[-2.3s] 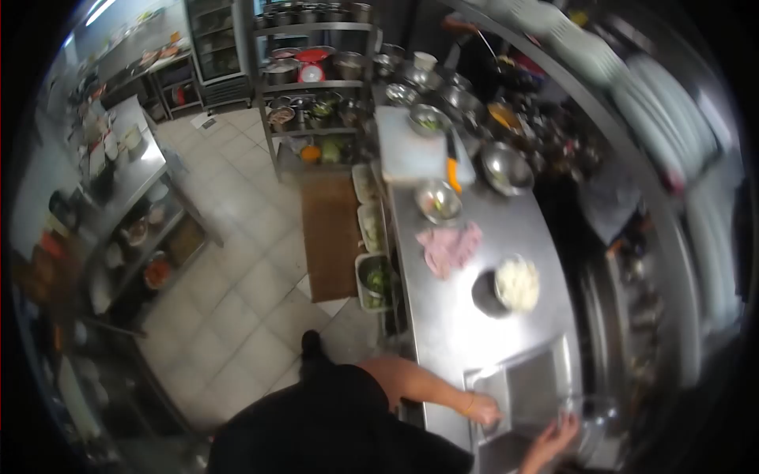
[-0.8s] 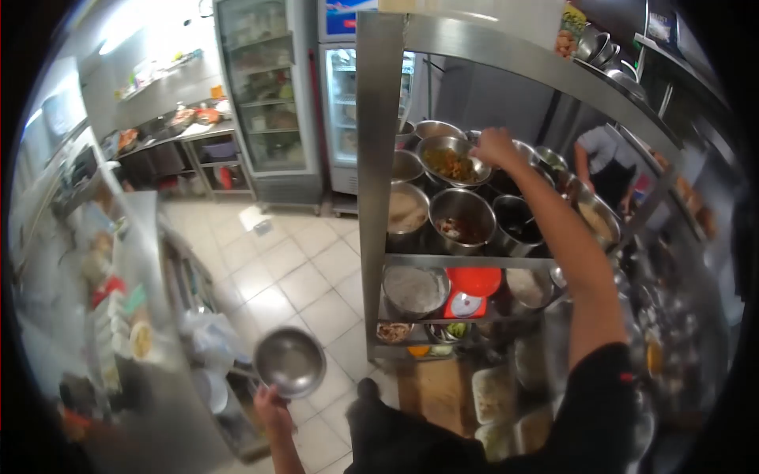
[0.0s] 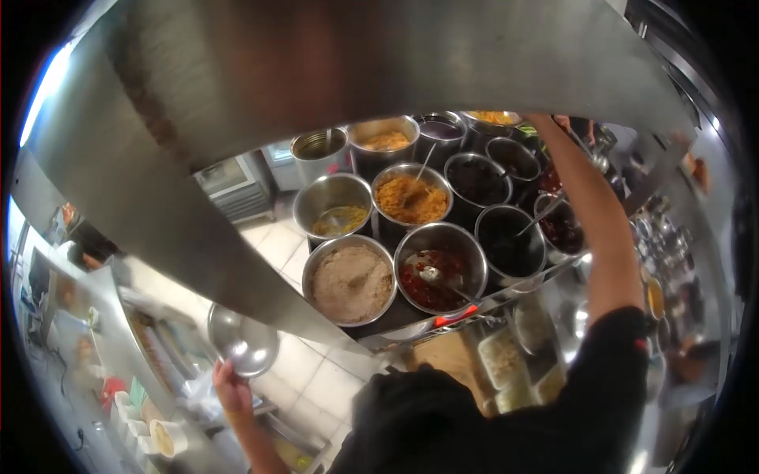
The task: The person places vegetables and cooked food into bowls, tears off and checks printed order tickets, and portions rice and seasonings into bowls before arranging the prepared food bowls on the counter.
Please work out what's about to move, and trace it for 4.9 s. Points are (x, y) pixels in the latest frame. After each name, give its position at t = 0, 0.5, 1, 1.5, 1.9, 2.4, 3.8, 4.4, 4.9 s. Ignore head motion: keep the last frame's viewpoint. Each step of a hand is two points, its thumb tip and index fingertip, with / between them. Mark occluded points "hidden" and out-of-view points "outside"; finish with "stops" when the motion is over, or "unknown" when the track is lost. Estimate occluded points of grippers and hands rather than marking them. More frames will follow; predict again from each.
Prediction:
steel mixing bowl: (243, 339) (290, 222) (320, 204) (325, 211) (340, 201) (331, 212) (341, 210) (326, 225) (365, 206)
metal serving spoon: (423, 166) (410, 186) (407, 189) (424, 198) (429, 161) (410, 189) (418, 158) (418, 195) (401, 160)
left hand: (228, 359)/(224, 348) (238, 229)/(246, 222) (277, 180)/(282, 172) (282, 184)/(287, 182) (288, 191)/(294, 192) (277, 203)/(289, 205) (290, 201)/(299, 200) (271, 219)/(277, 217) (303, 204)/(310, 199)
right hand: (518, 89)/(522, 92) (427, 173)/(424, 168) (436, 172)/(439, 171) (441, 187)/(438, 186) (454, 145)/(454, 146) (438, 176)/(433, 175) (448, 140)/(444, 142) (434, 187)/(432, 184) (442, 124)/(438, 121)

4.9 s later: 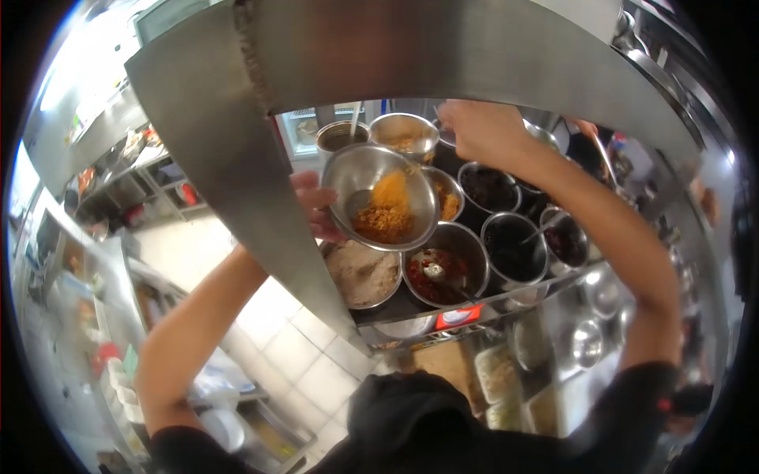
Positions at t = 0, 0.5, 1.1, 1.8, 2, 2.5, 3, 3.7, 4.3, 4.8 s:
steel mixing bowl: (379, 197) (589, 422) hidden hidden hidden hidden hidden hidden hidden hidden
left hand: (323, 188)/(330, 185) (237, 218)/(241, 205) (608, 464)/(611, 461) outside outside outside outside outside (421, 468)/(420, 469) (409, 419)/(411, 416)
right hand: (457, 128)/(454, 125) (512, 318)/(525, 297) unknown

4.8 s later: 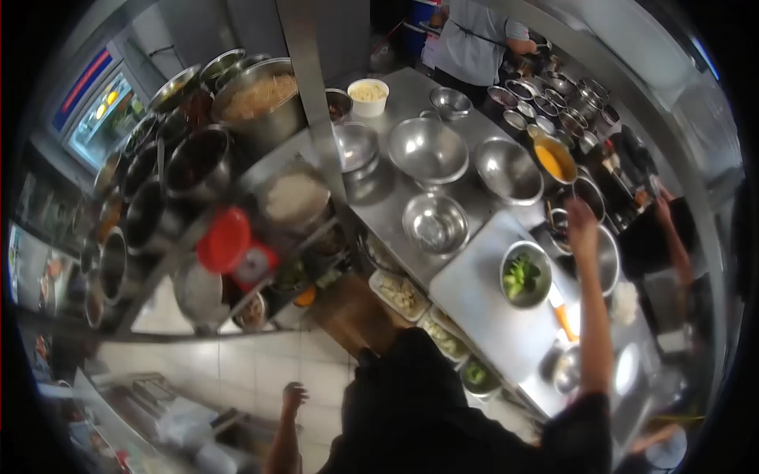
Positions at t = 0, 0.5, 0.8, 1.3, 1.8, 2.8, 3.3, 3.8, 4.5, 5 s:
white paper bowl of yellow food: (369, 96) (369, 96) (374, 95) (387, 237) outside hidden hidden hidden outside outside
small steel bowl: (451, 103) (451, 103) (451, 103) (451, 103) (451, 103) (451, 103) (449, 102) (447, 190) hidden hidden
left hand: (301, 386)/(302, 382) (286, 416)/(287, 416) (285, 406)/(283, 404) (295, 427)/(294, 421) outside (250, 360)/(250, 356) (302, 431)/(309, 433) (277, 366)/(278, 363) (203, 472)/(202, 470) outside
right hand: (573, 210)/(571, 199) (388, 93)/(387, 94) (382, 103)/(388, 98) (414, 238)/(413, 235) outside (475, 121)/(479, 120) (457, 104)/(453, 109) (466, 167)/(464, 151) (221, 425)/(218, 423) outside

